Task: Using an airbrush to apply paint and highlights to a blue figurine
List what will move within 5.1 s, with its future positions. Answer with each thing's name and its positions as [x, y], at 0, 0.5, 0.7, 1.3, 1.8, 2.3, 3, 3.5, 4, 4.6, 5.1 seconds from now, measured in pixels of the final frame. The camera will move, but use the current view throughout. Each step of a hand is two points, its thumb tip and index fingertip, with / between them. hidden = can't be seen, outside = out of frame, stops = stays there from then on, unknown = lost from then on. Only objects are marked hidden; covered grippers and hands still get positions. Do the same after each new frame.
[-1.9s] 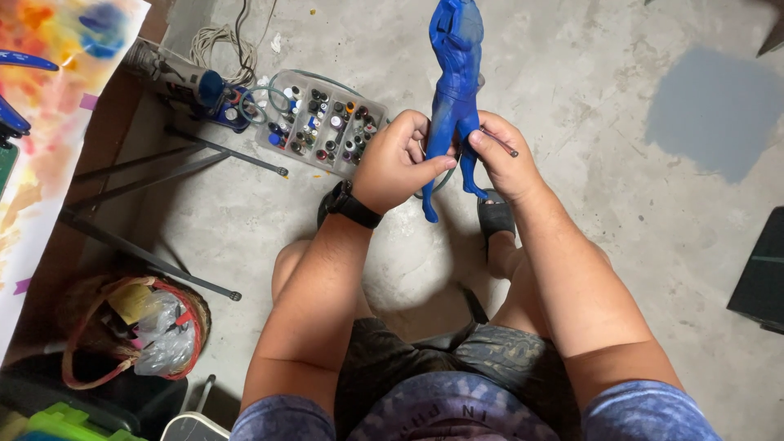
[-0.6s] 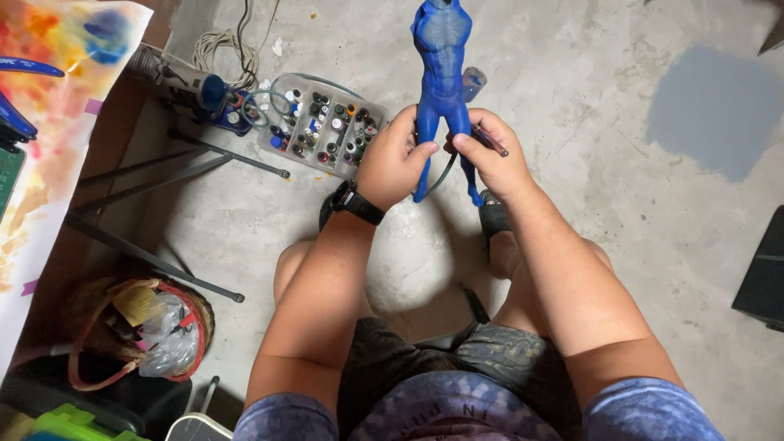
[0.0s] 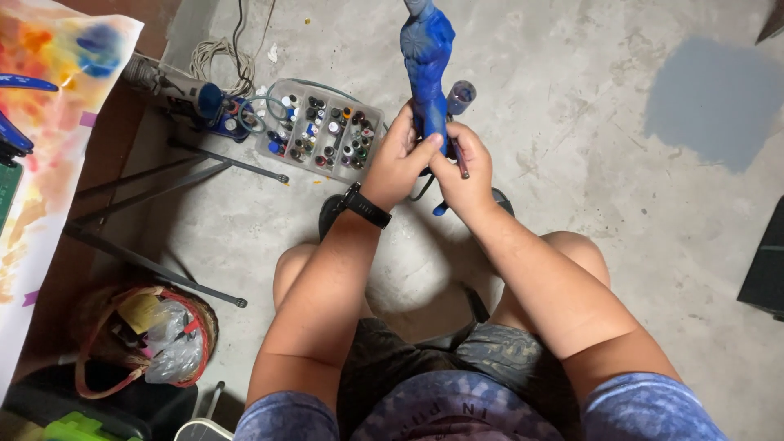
blue figurine: [428, 96] [409, 90] [371, 75] [344, 74] [384, 86] [398, 80] [432, 87] [434, 91] stops
airbrush with paint cup and hose: [457, 145] [451, 145] [465, 135] [485, 118] [489, 117] [524, 107] [529, 121] [493, 130] [493, 129] [504, 126] [497, 128]
left hand: [438, 134]/[426, 90] [417, 118]/[397, 79] [395, 106]/[370, 72] [375, 101]/[321, 74] [392, 118]/[399, 90] [405, 116]/[407, 106] [416, 118]/[421, 99] [418, 123]/[417, 100] stops
right hand: [424, 141]/[433, 131] [409, 151]/[427, 128] [440, 138]/[446, 121] [464, 118]/[466, 107] [467, 118]/[471, 105] [515, 101]/[522, 79] [514, 113]/[528, 94] [478, 127]/[490, 110] [480, 125]/[493, 111] [488, 119]/[504, 108] [481, 123]/[495, 111]

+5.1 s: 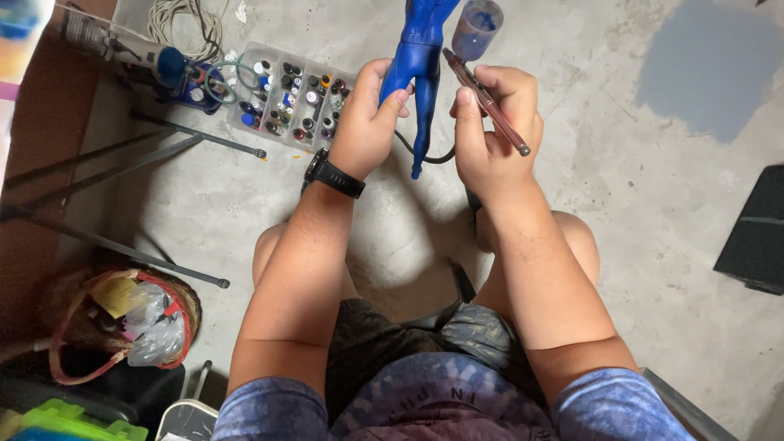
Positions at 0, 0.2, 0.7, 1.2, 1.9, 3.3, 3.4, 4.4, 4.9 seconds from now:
blue figurine: [418, 58] [418, 59] [422, 60] [423, 60] [423, 62] [424, 66] [424, 67] stops
airbrush with paint cup and hose: [485, 99] [499, 91] [491, 94] [483, 93] [485, 94] [498, 87] [498, 87] [507, 80] [504, 81]
left hand: [401, 92]/[402, 70] [403, 92]/[403, 70] [405, 94]/[410, 81] [407, 97]/[410, 83] [409, 98]/[408, 80] [413, 99]/[408, 83] [414, 99]/[408, 84] [413, 104]/[406, 85] [413, 107]/[406, 85]
right hand: [468, 93]/[484, 79] [482, 84]/[503, 56] [473, 86]/[486, 65] [468, 87]/[479, 74] [468, 89]/[482, 74] [481, 80]/[495, 65] [483, 80]/[496, 65] [491, 76]/[507, 62] [488, 76]/[503, 63]

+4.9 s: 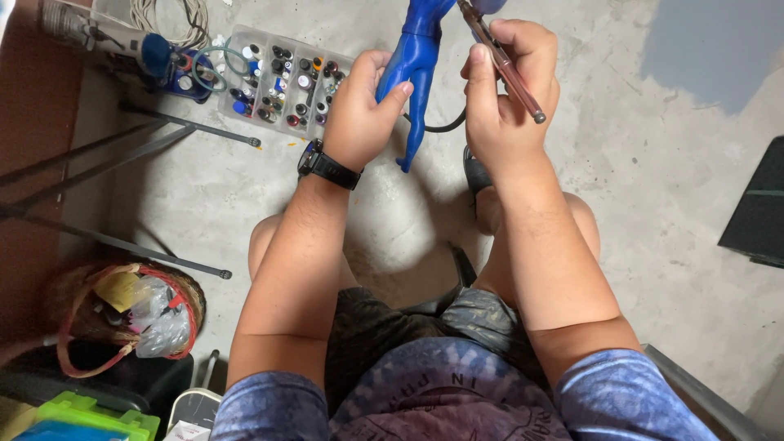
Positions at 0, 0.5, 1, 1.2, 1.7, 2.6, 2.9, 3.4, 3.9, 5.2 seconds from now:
blue figurine: [416, 50] [417, 49] [413, 46] [416, 44] [421, 47] [423, 50] [423, 50] [421, 48] [418, 45] [398, 33]
airbrush with paint cup and hose: [499, 55] [516, 53] [515, 58] [511, 58] [505, 61] [508, 62] [501, 59] [501, 56] [520, 60] [505, 68]
left hand: [405, 88]/[397, 64] [405, 84]/[398, 65] [395, 79]/[400, 59] [394, 77]/[404, 58] [399, 79]/[408, 60] [400, 83]/[411, 67] [399, 82]/[410, 64] [398, 80]/[407, 67] [396, 79]/[404, 60] [382, 60]/[394, 39]
right hand: [482, 50]/[497, 36] [498, 42]/[514, 28] [499, 47]/[515, 20] [494, 48]/[508, 26] [486, 51]/[501, 38] [490, 51]/[504, 38] [483, 52]/[498, 37] [484, 51]/[495, 39] [499, 45]/[516, 23] [486, 58]/[501, 35]

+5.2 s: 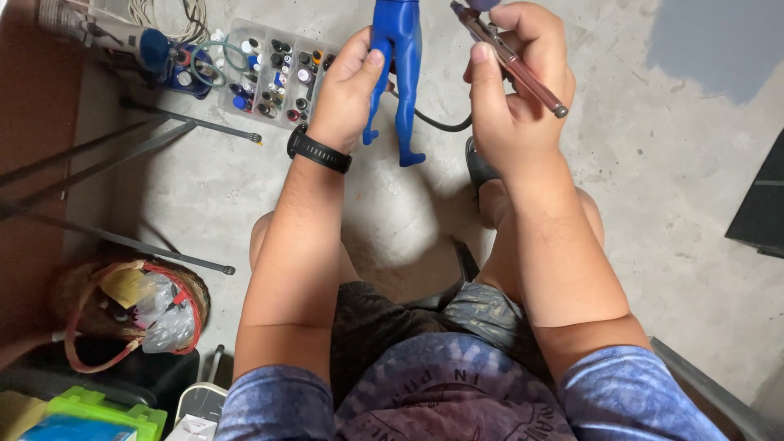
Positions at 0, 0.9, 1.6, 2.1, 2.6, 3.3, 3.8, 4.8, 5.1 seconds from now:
blue figurine: [396, 23] [405, 29] [406, 28] [413, 31] [413, 32] [416, 36] stops
airbrush with paint cup and hose: [505, 56] [492, 63] [523, 54] [507, 55] [499, 57] [540, 49] [545, 49] [531, 56] [520, 55]
left hand: [380, 51]/[392, 29] [388, 57]/[402, 33] [389, 57]/[403, 37] [393, 62]/[406, 41] [394, 63]/[406, 41] [395, 67]/[401, 39] stops
right hand: [484, 46]/[500, 22] [468, 56]/[486, 39] [502, 40]/[522, 15] [488, 44]/[505, 31] [479, 48]/[495, 36] [517, 28]/[529, 9] [521, 30]/[532, 24] [509, 37]/[523, 28] [499, 41]/[510, 32]

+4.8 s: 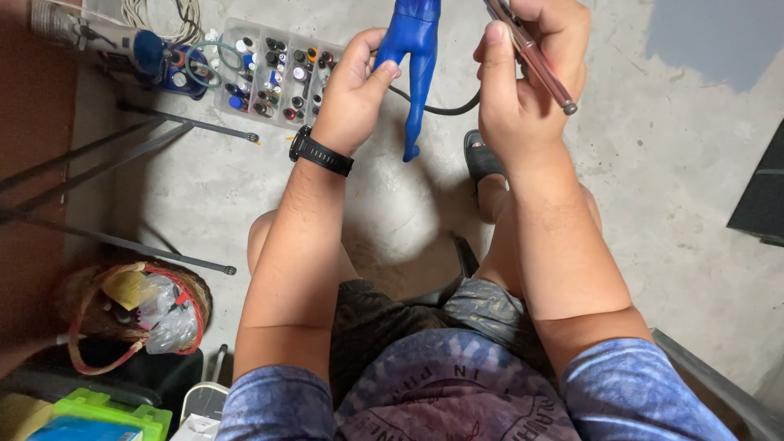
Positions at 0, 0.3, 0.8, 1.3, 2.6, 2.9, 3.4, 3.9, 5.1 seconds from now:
blue figurine: [413, 33] [412, 34] [409, 37] [407, 38] [404, 37] [404, 36] [380, 26] [367, 24] [376, 32]
airbrush with paint cup and hose: [524, 47] [513, 46] [541, 33] [551, 30] [504, 45] [514, 47] [504, 39] [506, 41] [489, 39]
left hand: [393, 65]/[399, 36] [393, 65]/[399, 36] [388, 65]/[394, 36] [384, 64]/[392, 32] [381, 68]/[383, 36] [379, 69]/[381, 37] [372, 61]/[360, 33] [365, 61]/[350, 30] [372, 70]/[357, 43]
right hand: [501, 28]/[515, 18] [491, 33]/[502, 22] [517, 19]/[529, 4] [527, 15]/[541, 10] [482, 37]/[500, 23] [494, 35]/[512, 10] [485, 29]/[499, 8] [487, 32]/[501, 10] [472, 34]/[482, 11]

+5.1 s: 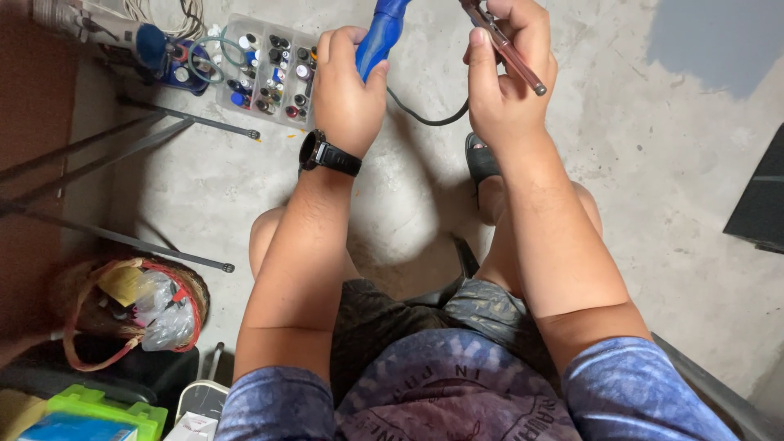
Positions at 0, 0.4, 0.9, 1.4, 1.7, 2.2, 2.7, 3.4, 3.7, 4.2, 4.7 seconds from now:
blue figurine: [383, 29] [378, 29] [367, 23] [368, 22] [369, 22] [371, 23] [370, 21] [371, 22] [372, 13] [401, 48] [407, 51]
airbrush with paint cup and hose: [500, 38] [509, 36] [508, 38] [511, 38] [517, 36] [515, 45] [497, 45] [520, 43] [545, 34] [530, 51] [519, 51]
left hand: [379, 67]/[364, 40] [375, 66]/[360, 41] [367, 64]/[353, 31] [368, 64]/[355, 29] [367, 63]/[357, 29] [369, 64]/[356, 30] [368, 63]/[355, 29] [367, 59]/[353, 27] [353, 44]/[359, 16] [396, 83]/[405, 73] [401, 76]/[414, 73]
right hand: [482, 32]/[494, 9] [493, 30]/[502, 13] [492, 32]/[501, 14] [493, 32]/[503, 22] [500, 28]/[511, 16] [497, 30]/[507, 21] [480, 38]/[494, 27] [497, 27]/[510, 16] [523, 19]/[533, 4] [511, 40]/[525, 21] [500, 45]/[511, 31]

